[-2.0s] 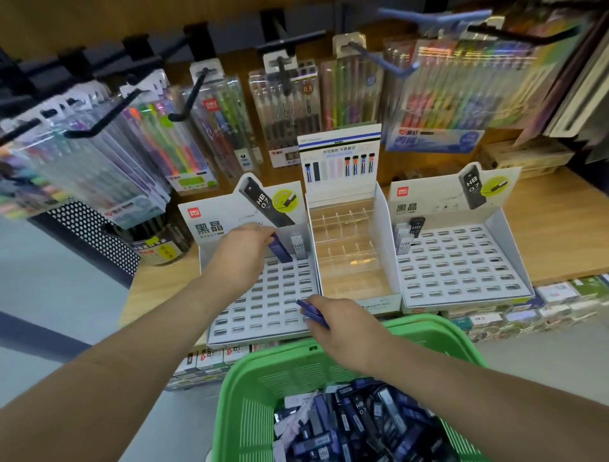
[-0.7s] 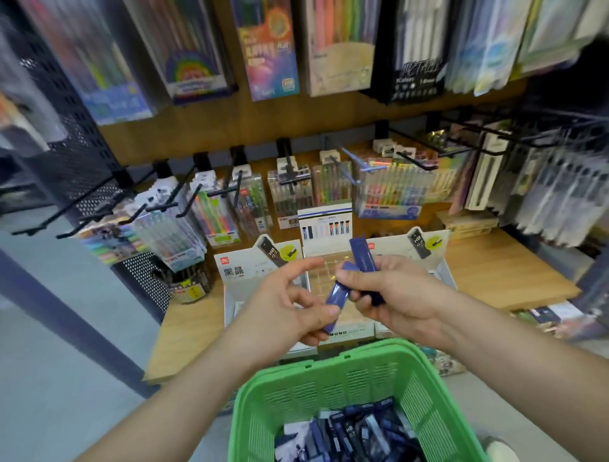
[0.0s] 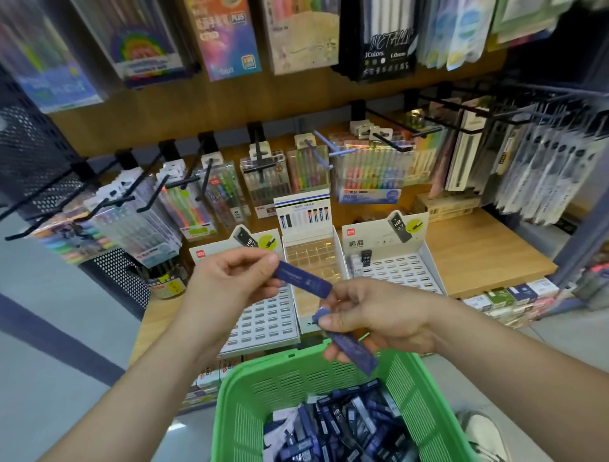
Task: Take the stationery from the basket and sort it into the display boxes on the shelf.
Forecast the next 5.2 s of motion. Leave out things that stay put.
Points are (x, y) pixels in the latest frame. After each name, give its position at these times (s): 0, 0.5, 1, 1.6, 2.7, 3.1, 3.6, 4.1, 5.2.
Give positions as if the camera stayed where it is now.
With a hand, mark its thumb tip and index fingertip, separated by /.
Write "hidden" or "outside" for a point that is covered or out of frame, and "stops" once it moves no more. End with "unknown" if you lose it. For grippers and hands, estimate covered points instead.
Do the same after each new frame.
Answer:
navy lead refill case: (302, 279) (326, 286) (275, 245) (290, 244) stops
navy lead refill case: (346, 341) (362, 290) (359, 269) (359, 251) (276, 238) (288, 246) (290, 247) (292, 253) (292, 253)
left hand: (275, 262)/(280, 260) (325, 304)/(314, 295) (263, 238)/(264, 230) (289, 235)/(289, 231) (275, 225)/(275, 218) (289, 231)/(288, 227) (288, 232)/(289, 225) (302, 408)/(308, 411) (312, 431)/(307, 421)
right hand: (315, 325)/(319, 318) (315, 290)/(334, 275) (342, 257)/(333, 242) (345, 234)/(339, 214) (333, 267)/(327, 255) (353, 310)/(341, 285) (361, 330)/(338, 300) (382, 373)/(371, 368) (357, 412)/(367, 420)

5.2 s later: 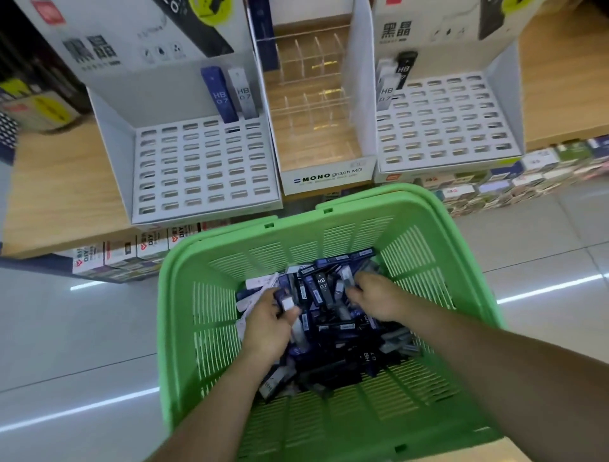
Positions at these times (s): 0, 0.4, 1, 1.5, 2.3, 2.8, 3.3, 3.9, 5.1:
blue HB lead refill case: hidden hidden hidden outside outside outside (284, 3) outside (442, 53)
white HB lead refill case: hidden (317, 308) (394, 200) outside outside outside outside outside outside
blue HB lead refill case: hidden hidden hidden (453, 154) (423, 18) outside outside outside outside
blue HB lead refill case: hidden hidden hidden hidden (447, 59) outside outside outside outside
left hand: (295, 305)/(289, 294) (315, 285)/(315, 272) unknown
right hand: (347, 284)/(358, 291) (309, 270)/(315, 280) (286, 254)/(297, 237) outside/(286, 25) outside outside outside outside outside

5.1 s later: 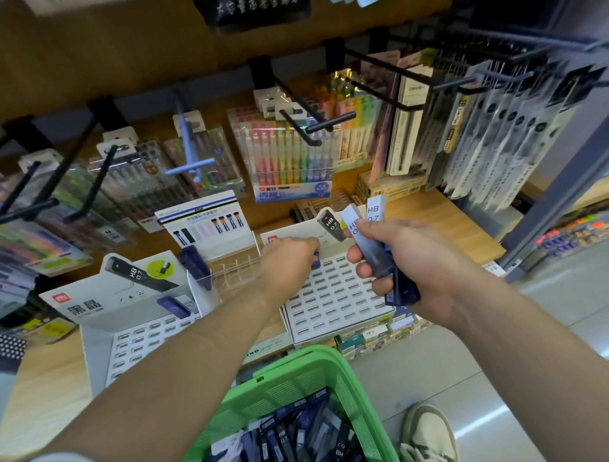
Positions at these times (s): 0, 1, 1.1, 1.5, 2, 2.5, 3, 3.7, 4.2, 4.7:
white HB lead refill case: (376, 217) (376, 219) (370, 221) (312, 282) (195, 314) (146, 315) (179, 317) (180, 311) hidden hidden
white HB lead refill case: (364, 239) (367, 241) (361, 244) (339, 284) (248, 306) (218, 307) (219, 306) (209, 313) (179, 319) (178, 333)
blue HB lead refill case: (393, 284) (400, 286) (400, 288) (396, 319) (316, 350) (283, 351) (278, 350) (271, 354) (267, 332) (272, 298)
blue HB lead refill case: (407, 288) (415, 289) (413, 291) hidden hidden hidden hidden hidden hidden (292, 314)
left hand: (310, 254)/(316, 254) (299, 263)/(309, 252) (310, 259)/(318, 247) (314, 246)/(322, 248) (160, 304)/(160, 301) (126, 307)/(134, 302) (166, 309)/(174, 305) (162, 292)/(173, 284) (171, 304)/(171, 299) (168, 312)/(177, 307)
right hand: (352, 222)/(342, 234) (355, 229)/(349, 236) (351, 240)/(346, 242) (314, 295)/(312, 295) (237, 321)/(242, 331) (206, 313)/(215, 310) (214, 313)/(211, 315) (213, 323)/(208, 314) (247, 322)/(233, 298) (244, 276)/(243, 283)

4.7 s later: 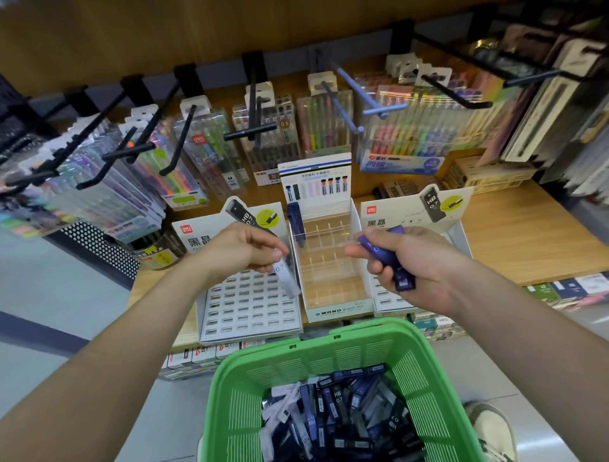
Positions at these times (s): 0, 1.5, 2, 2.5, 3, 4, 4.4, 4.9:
white HB lead refill case: (285, 276) (377, 259) hidden hidden hidden hidden hidden (378, 259)
blue HB lead refill case: (384, 258) (431, 253) (400, 248) (404, 240) stops
blue HB lead refill case: (403, 276) hidden (421, 255) (451, 265) (445, 259) (408, 254) (405, 252) (406, 248)
left hand: (278, 256)/(286, 253) (381, 252)/(381, 254) (398, 243)/(402, 223) (401, 231)/(404, 221) (398, 232)/(406, 226) (405, 241)/(405, 239) (403, 241)/(406, 239) (384, 230)/(387, 229)
right hand: (361, 233)/(355, 241) (429, 249)/(424, 251) (404, 266)/(394, 253) (441, 266)/(441, 245) (438, 266)/(431, 259) (428, 295)/(428, 257) (429, 300)/(424, 262) (421, 275)/(418, 245)

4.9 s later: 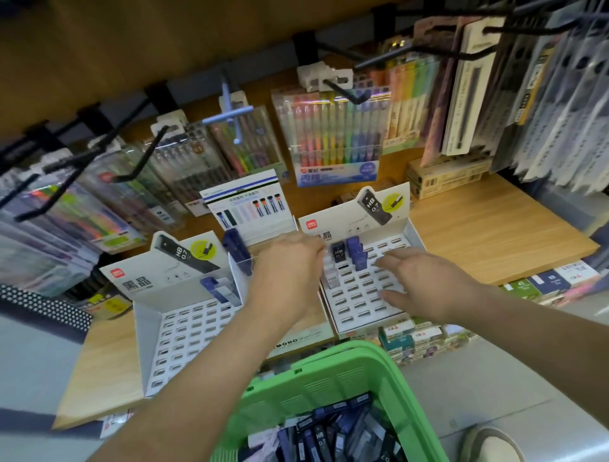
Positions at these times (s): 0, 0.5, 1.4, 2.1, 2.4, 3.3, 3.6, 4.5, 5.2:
bunch of blue lead refill cases: hidden hidden hidden hidden hidden hidden outside outside (318, 441)
left hand: (319, 246)/(325, 244) (229, 238)/(229, 231) (222, 247)/(232, 240) outside/(293, 453) outside outside outside outside outside/(274, 461)
right hand: (375, 289)/(372, 256) (306, 274)/(292, 245) (315, 284)/(300, 280) outside/(326, 420) outside/(326, 451) outside outside outside (294, 429)/(291, 424)

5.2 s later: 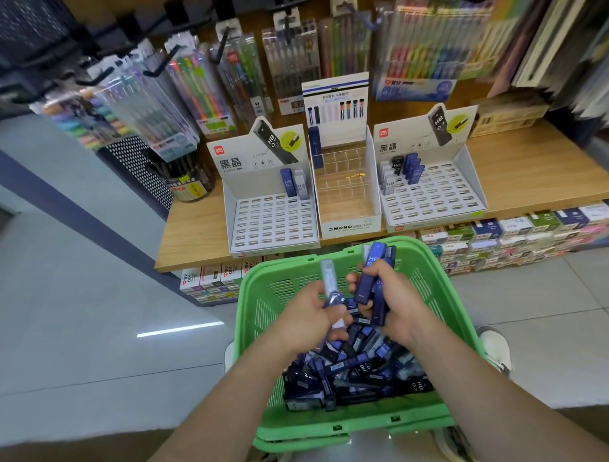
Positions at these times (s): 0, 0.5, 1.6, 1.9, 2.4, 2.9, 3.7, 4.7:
navy lead refill case: (332, 312) (308, 282) (322, 178) (304, 155) (313, 124) (316, 143) (322, 101) (322, 101)
white HB lead refill case: (331, 286) (329, 253) (353, 165) (357, 173) (382, 146) (394, 139) (367, 113) (308, 142)
bunch of blue lead refill cases: (376, 281) (357, 263) (370, 161) (372, 168) (399, 145) (407, 137) (391, 125) (384, 150)
left hand: (342, 307)/(342, 289) (325, 265)/(333, 253) (332, 196)/(328, 134) (304, 150)/(295, 128) (301, 123)/(303, 108) (316, 131)/(316, 130) (340, 100)/(337, 116) (299, 122)/(301, 115)
right hand: (359, 272)/(355, 270) (319, 247)/(318, 255) (316, 163)/(318, 154) (321, 168)/(323, 168) (355, 126)/(360, 137) (373, 105)/(375, 123) (372, 76)/(347, 106) (347, 139)/(346, 144)

